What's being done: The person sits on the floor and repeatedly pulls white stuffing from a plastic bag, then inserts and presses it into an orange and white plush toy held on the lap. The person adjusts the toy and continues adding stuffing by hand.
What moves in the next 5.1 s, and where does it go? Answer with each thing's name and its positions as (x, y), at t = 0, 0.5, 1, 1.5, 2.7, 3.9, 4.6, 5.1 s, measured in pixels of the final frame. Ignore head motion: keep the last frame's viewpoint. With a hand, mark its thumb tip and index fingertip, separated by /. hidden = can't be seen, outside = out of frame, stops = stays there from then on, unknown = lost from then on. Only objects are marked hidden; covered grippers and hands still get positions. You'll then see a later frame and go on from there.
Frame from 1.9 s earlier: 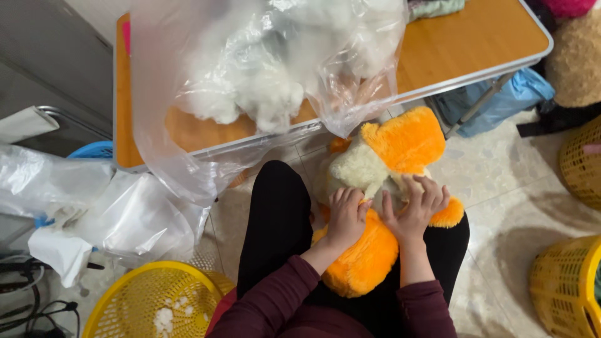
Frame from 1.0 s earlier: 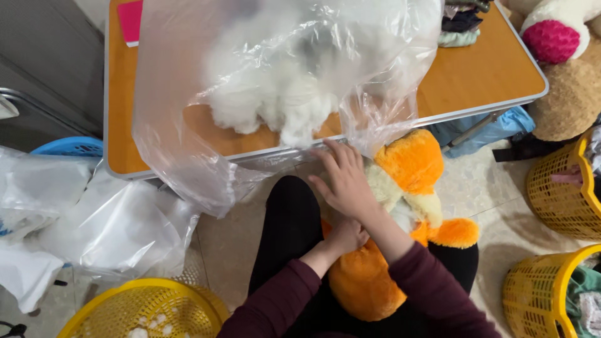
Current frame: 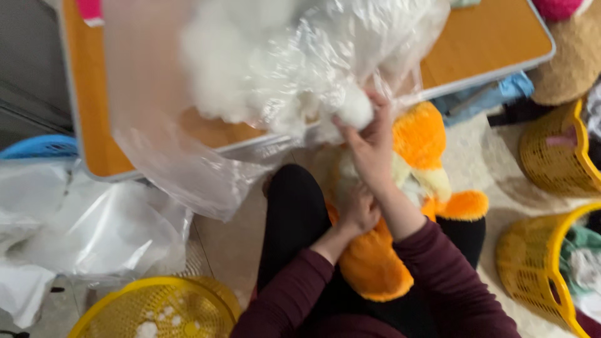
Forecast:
clump of white stuffing: (349, 111) (399, 189) hidden hidden hidden hidden hidden hidden
left hand: (385, 198)/(386, 185) (383, 195)/(377, 196) (387, 200)/(380, 199) (388, 200)/(380, 200) (385, 201)/(378, 201) (386, 202)/(379, 203) (377, 203)/(373, 183) (377, 207)/(377, 197)
right hand: (340, 126)/(362, 99) (402, 214)/(403, 199) (400, 190)/(406, 175) (407, 214)/(398, 200) (376, 226)/(382, 210) (397, 211)/(402, 203) (336, 189)/(338, 157) (282, 140)/(275, 107)

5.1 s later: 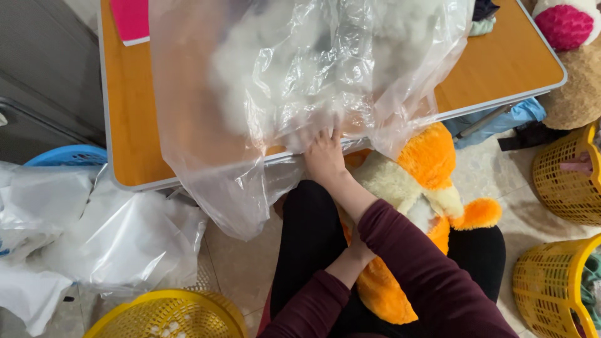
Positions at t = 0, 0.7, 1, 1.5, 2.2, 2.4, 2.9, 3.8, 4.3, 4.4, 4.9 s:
orange and white plush toy: (406, 202) (413, 205) (421, 214) (421, 209) (422, 209) (422, 212) (417, 209) (421, 209) stops
small clump of white stuffing: (308, 130) (326, 149) (372, 169) (417, 219) (409, 213) (406, 217) hidden hidden hidden hidden hidden
left hand: (392, 222)/(392, 212) (401, 216)/(397, 209) (404, 221)/(395, 212) (401, 215)/(394, 214) (397, 215)/(392, 215) (394, 213)/(390, 213) (404, 217)/(397, 217) (403, 216)/(395, 218) (403, 213)/(396, 214) stops
right hand: (302, 151)/(297, 120) (327, 157)/(320, 132) (368, 173)/(369, 159) (415, 239)/(419, 215) (400, 213)/(416, 209) (405, 231)/(406, 212) (401, 218)/(404, 218) (387, 253)/(397, 242) (395, 242)/(426, 207) (386, 243)/(401, 213) (394, 238)/(400, 215)

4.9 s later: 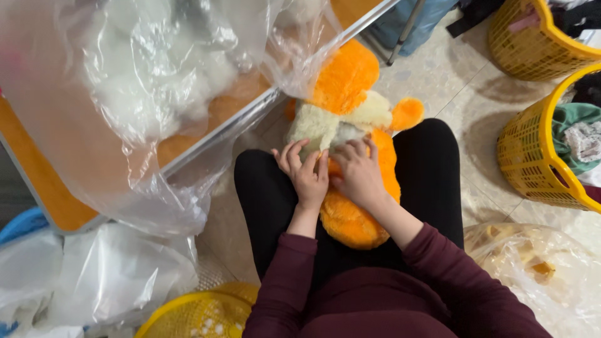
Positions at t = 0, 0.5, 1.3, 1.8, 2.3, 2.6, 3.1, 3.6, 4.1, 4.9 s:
clump of white stuffing: hidden hidden hidden hidden hidden hidden (215, 105) (213, 129) (290, 118) (347, 142)
left hand: (327, 153)/(322, 156) (328, 156)/(324, 158) (328, 155)/(324, 157) (330, 155)/(324, 158) (330, 156)/(317, 137) (338, 155)/(318, 136) (328, 159)/(326, 145) (325, 147)/(319, 140) (335, 148)/(330, 147) (331, 150)/(327, 154)
right hand: (335, 178)/(332, 154) (330, 190)/(329, 177) (338, 182)/(342, 158) (331, 163)/(325, 152) (253, 131)/(237, 93) (225, 99)/(213, 73) (246, 108)/(243, 89) (206, 127)/(187, 116) (307, 118)/(303, 100) (350, 161)/(333, 149)

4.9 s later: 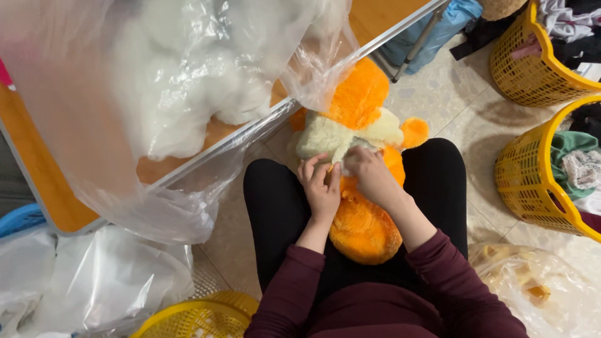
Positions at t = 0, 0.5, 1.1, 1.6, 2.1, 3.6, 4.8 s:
right hand: (356, 177)/(341, 164) (345, 185)/(340, 177) (345, 195)/(345, 185) (343, 195)/(350, 161) (342, 193)/(343, 168) (362, 146)/(359, 115) (354, 159)/(355, 142)

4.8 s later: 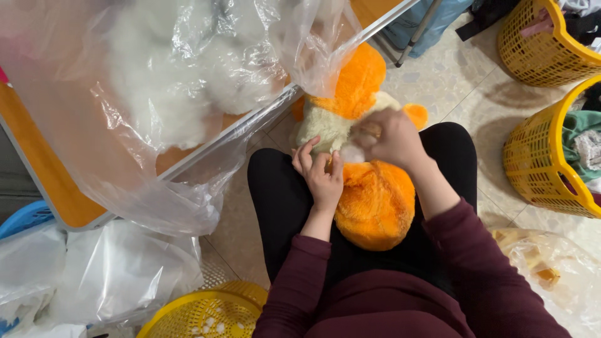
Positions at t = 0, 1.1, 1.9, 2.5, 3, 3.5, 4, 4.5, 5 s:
orange and white plush toy: (357, 148) (365, 147) (390, 131) (400, 113) (391, 110) (378, 125) (367, 139) stops
left hand: (337, 152)/(332, 161) (344, 156)/(337, 164) (391, 213)/(351, 168) (345, 152)/(331, 146) (335, 157)/(330, 140) (332, 186)/(328, 163) (328, 151)/(320, 137) (334, 157)/(329, 152) (333, 164)/(328, 158)
right hand: (358, 146)/(359, 129) (387, 128)/(397, 123) (423, 92)/(418, 99) (450, 89)/(443, 91) (437, 93)/(447, 101) (416, 124)/(424, 130) (397, 154)/(410, 158) (367, 168)/(402, 118) (371, 163)/(389, 131)

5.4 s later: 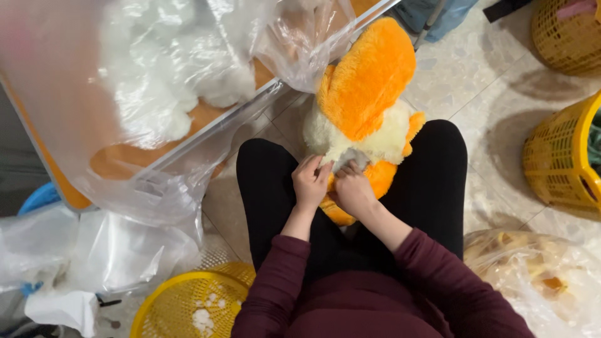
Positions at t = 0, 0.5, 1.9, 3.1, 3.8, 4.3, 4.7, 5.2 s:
orange and white plush toy: (362, 127) (357, 120) (342, 133) (351, 129) (352, 124) (367, 120) (352, 116) (364, 116)
clump of white stuffing: hidden hidden hidden hidden (235, 78) (235, 78) (235, 78) (236, 100)
left hand: (330, 161)/(324, 158) (329, 157)/(324, 153) (368, 172)/(363, 172) (331, 144)/(321, 136) (328, 146)/(325, 146) (346, 148)/(330, 166) (334, 143)/(333, 145) (341, 148)/(339, 153)
right hand: (331, 192)/(338, 182) (330, 193)/(328, 177) (398, 160)/(396, 155) (371, 135)/(390, 108) (367, 137)/(397, 99) (237, 106)/(233, 91) (259, 100)/(253, 87) (271, 121)/(250, 86)

